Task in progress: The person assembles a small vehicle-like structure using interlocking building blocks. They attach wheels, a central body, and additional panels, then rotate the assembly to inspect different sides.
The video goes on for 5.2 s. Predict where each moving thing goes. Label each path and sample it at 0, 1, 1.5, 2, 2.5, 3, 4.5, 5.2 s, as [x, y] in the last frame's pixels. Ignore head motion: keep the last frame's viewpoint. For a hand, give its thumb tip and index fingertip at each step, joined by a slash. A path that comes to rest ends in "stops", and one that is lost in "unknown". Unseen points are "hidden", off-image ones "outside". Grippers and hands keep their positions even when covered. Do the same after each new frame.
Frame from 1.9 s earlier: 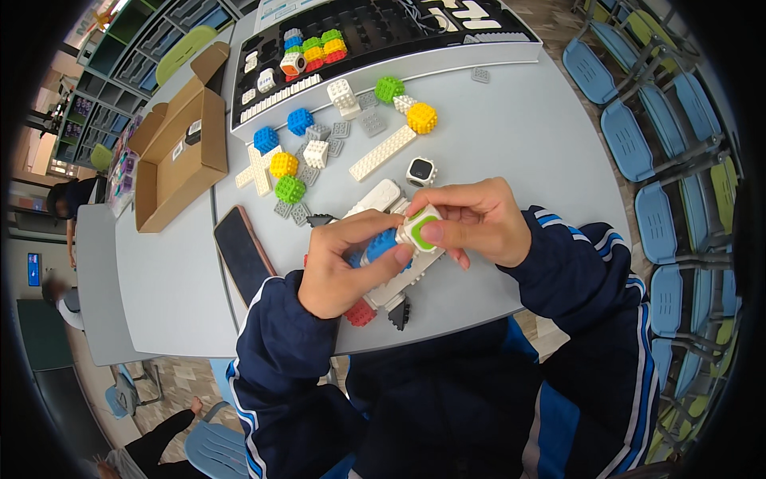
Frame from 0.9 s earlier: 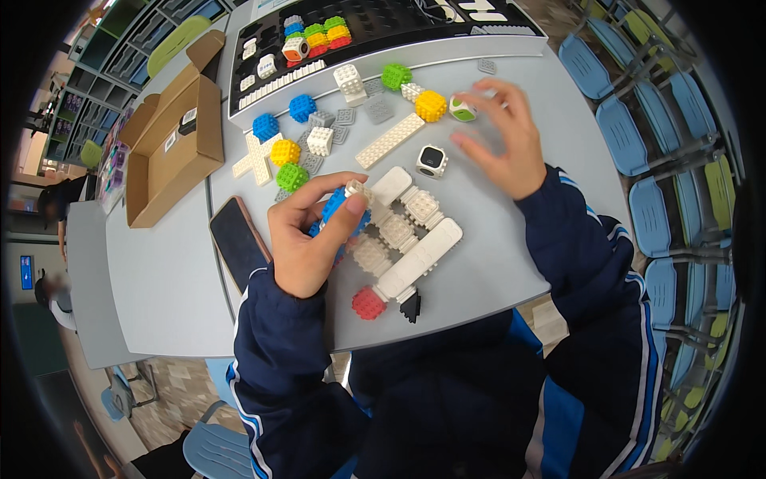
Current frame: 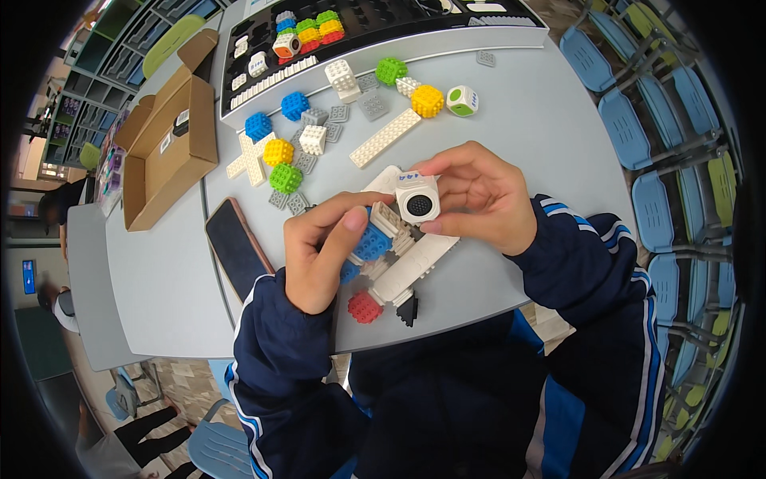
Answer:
white cube with black face and speaker: [416, 199] [421, 206] [421, 224] [420, 235] [424, 250] [422, 256] [394, 191] [391, 194]
joined pair of blue blocks: [364, 248] [367, 253] [366, 261] [367, 268] [368, 272] [375, 274] [368, 245] [360, 246]
left hand: [362, 213]/[387, 203] [357, 212]/[388, 213] [350, 201]/[395, 225] [350, 204]/[393, 235] [357, 215]/[393, 237] [363, 225]/[395, 242] [364, 265]/[358, 218] [341, 249]/[345, 213]
right hand: [432, 231]/[423, 172] [437, 230]/[408, 183] [431, 258]/[410, 198] [432, 272]/[410, 213] [434, 288]/[411, 224] [430, 289]/[409, 232] [416, 205]/[383, 174] [408, 201]/[381, 178]

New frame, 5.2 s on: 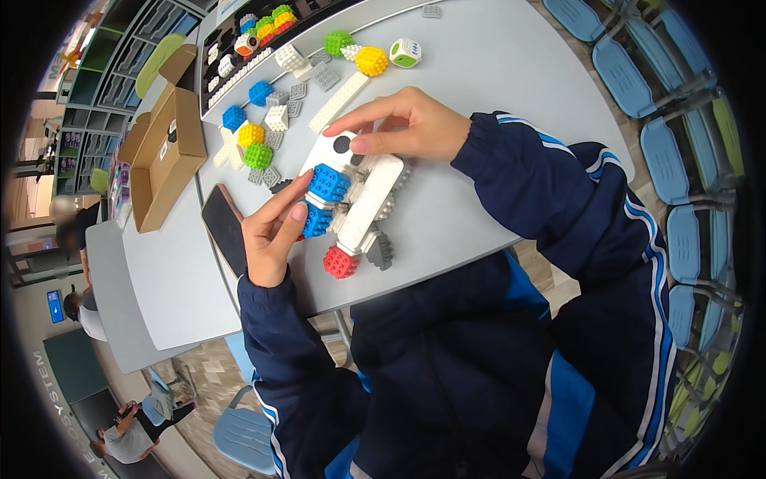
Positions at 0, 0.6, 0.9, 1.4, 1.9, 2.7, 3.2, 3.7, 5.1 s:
white cube with black face and speaker: [343, 148] [347, 147] [344, 147] [357, 149] [370, 151] [393, 155] [432, 194] [431, 199] [391, 142]
joined pair of blue blocks: [321, 201] [323, 199] [326, 198] [327, 199] [332, 190] [329, 203] [356, 237] [356, 240] [344, 189]
white block vehicle chassis with red ends: [349, 196] [349, 196] [349, 196] [349, 196] [349, 196] [318, 153] [338, 182] [340, 189] [357, 197]
left hand: [302, 206]/[305, 173] [310, 205]/[310, 165] [323, 199]/[307, 141] [321, 197]/[320, 147] [289, 206]/[272, 184] [336, 236]/[284, 189] [353, 287]/[290, 191] [348, 279]/[315, 196] [302, 225]/[296, 205]
right hand: [357, 151]/[331, 136] [346, 131]/[329, 118] [329, 147]/[318, 114] [323, 151]/[303, 139] [333, 140]/[339, 121] [371, 204]/[356, 63] [399, 249]/[360, 77] [396, 247]/[358, 92] [365, 157]/[365, 113]

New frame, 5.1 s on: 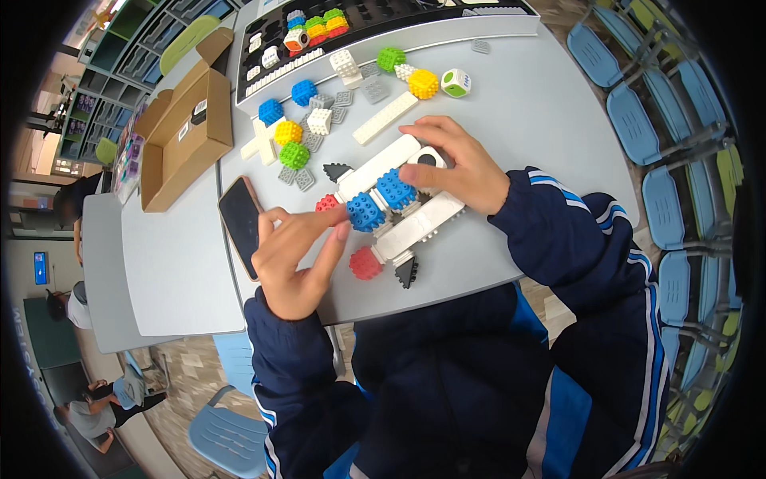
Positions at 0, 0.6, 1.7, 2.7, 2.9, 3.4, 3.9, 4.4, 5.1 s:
white cube with black face and speaker: [425, 162] [419, 150] [419, 150] hidden hidden hidden [419, 159] [415, 163] [385, 209]
joined pair of blue blocks: [381, 200] hidden [381, 191] [381, 191] [381, 191] [381, 191] [391, 180] [394, 176] [364, 189]
white block vehicle chassis with red ends: [393, 210] [396, 192] [396, 192] [396, 192] [396, 192] [396, 192] [399, 186] [396, 185] [373, 190]
short smooth white panel: hidden hidden outside [372, 187] [369, 189] [368, 184] [386, 171] [385, 169] [351, 181]
left hand: [338, 229]/[336, 209] [404, 211]/[414, 159] [336, 199]/[339, 161] [360, 193]/[356, 177] [362, 194]/[356, 180] [358, 185]/[357, 174] [396, 209]/[381, 155] [400, 198]/[392, 161] [358, 213]/[363, 181]
right hand: [404, 173]/[405, 130] [497, 15]/[494, 12] outside [362, 177]/[368, 169] [362, 182]/[375, 163] [365, 171]/[380, 159] [444, 120]/[435, 124] [443, 119]/[434, 116] [430, 156]/[431, 167]

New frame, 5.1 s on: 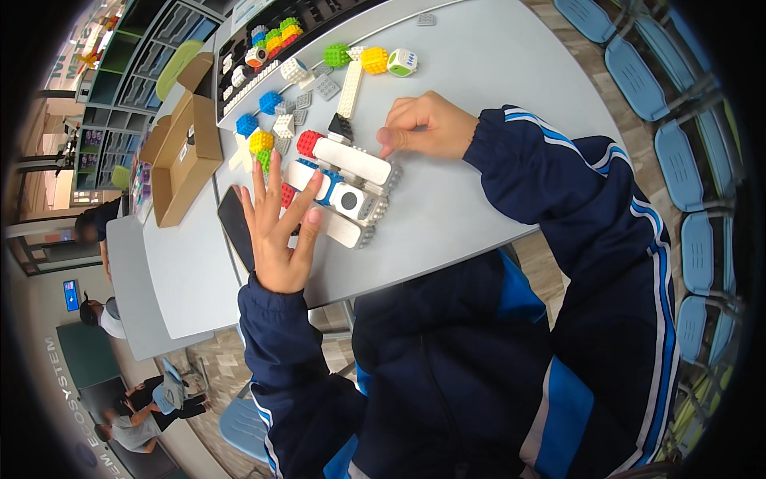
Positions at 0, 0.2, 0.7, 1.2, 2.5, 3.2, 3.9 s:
white cube with black face and speaker: [349, 200] [342, 197] [358, 153] [363, 132] [348, 142] [369, 154] [364, 173]
joined pair of blue blocks: [317, 186] [312, 183] [333, 184] [348, 168] [358, 194] [350, 198] [333, 201]
white block vehicle chassis with red ends: [335, 184] [329, 184] [340, 185] [354, 178] [365, 189] [361, 195] [356, 194]
short smooth white panel: [306, 180] [302, 177] [321, 177] [337, 167] [354, 195] [345, 199] [321, 205]
long white studded plate: [349, 90] [349, 90] [349, 90] [349, 90] [335, 58] [357, 11] [397, 169]
left hand: [316, 208]/[319, 178] [311, 213]/[316, 174] [313, 204]/[325, 158] [332, 191]/[340, 146] [368, 236]/[345, 184] [339, 239]/[338, 191] [338, 221]/[320, 199]
right hand: [380, 144]/[390, 153] [381, 138]/[393, 151] [393, 98]/[403, 111] [397, 102]/[402, 109] [342, 76]/[316, 61] outside [389, 158]/[380, 137]

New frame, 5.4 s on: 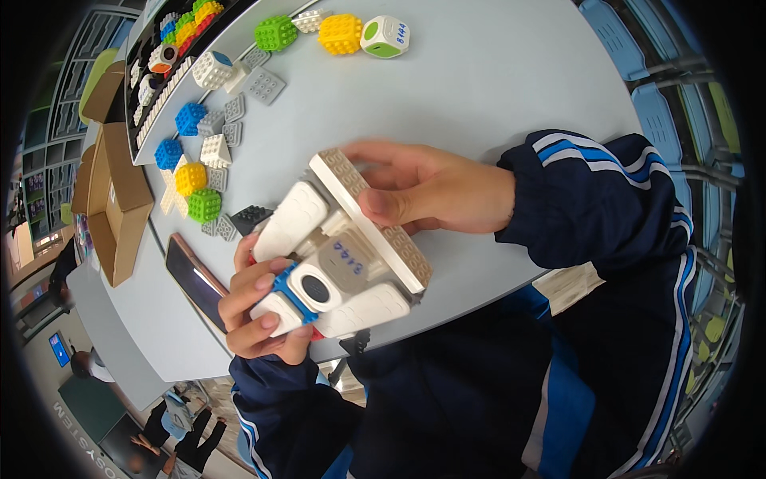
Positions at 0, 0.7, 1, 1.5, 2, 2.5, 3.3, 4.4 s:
white cube with black face and speaker: [329, 274] [342, 279] [344, 281] [346, 279] [342, 287] [344, 291] [356, 319] [338, 287]
joined pair of blue blocks: [288, 299] [294, 303] [299, 304] [300, 303] [296, 308] [297, 309] [308, 331] hidden
white block vehicle chassis with red ends: [324, 263] [326, 272] [329, 272] [331, 271] [328, 275] [331, 276] [334, 288] [306, 251]
short smooth white panel: [274, 314] [281, 318] [284, 320] [285, 319] [282, 323] [283, 323] [295, 348] [357, 321]
long white studded plate: [371, 220] [385, 231] [385, 228] [387, 232] [390, 235] [392, 238] [401, 259] [282, 208]
left hand: [309, 322]/[270, 313] [322, 321]/[277, 319] [324, 320]/[283, 320] [324, 317]/[286, 321] [324, 322]/[280, 327] [324, 316]/[284, 327] [337, 326]/[298, 351] [311, 276]/[221, 244]
right hand: [363, 205]/[319, 175] [368, 211]/[338, 216] [368, 203]/[333, 215] [372, 202]/[327, 210] [374, 217]/[328, 209] [383, 227]/[328, 211] [386, 275]/[331, 224] [282, 170]/[257, 164]

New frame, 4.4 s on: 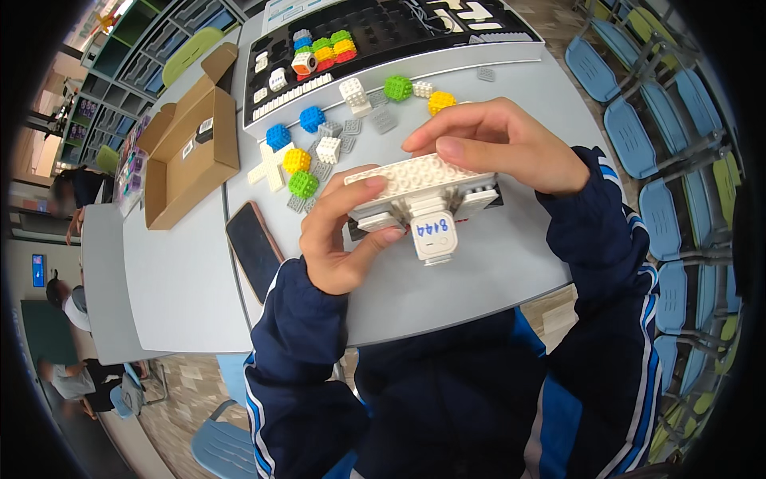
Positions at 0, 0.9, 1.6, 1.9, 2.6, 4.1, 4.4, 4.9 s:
white cube with black face and speaker: [433, 234] [439, 238] [447, 221] [447, 211] [447, 189] [425, 204] [406, 202] [421, 215]
joined pair of blue blocks: hidden hidden [427, 233] [430, 232] [441, 259] [427, 249] [431, 250] [447, 256]
white block vehicle chassis with red ends: [423, 206] [427, 208] [419, 197] [421, 191] [397, 237] [412, 214] [424, 212] [428, 208]
short smooth white panel: [438, 260] hidden hidden [448, 242] [460, 262] [439, 264] [433, 266] [447, 272]
long white studded plate: [419, 177] [422, 177] [409, 169] [421, 163] [386, 160] [401, 154] [401, 153] [408, 160]
left hand: [400, 240]/[371, 184] [403, 232]/[380, 182] [409, 217]/[387, 163] [404, 210]/[383, 153] [402, 199]/[359, 141] [376, 210]/[353, 153] [369, 202]/[350, 153] [381, 213]/[345, 161]
right hand: [443, 151]/[412, 151] [458, 164]/[430, 143] [464, 220]/[418, 167] [448, 196]/[416, 157] [402, 164]/[379, 146] [490, 204]/[415, 114] [442, 218]/[425, 127] [441, 210]/[435, 130]

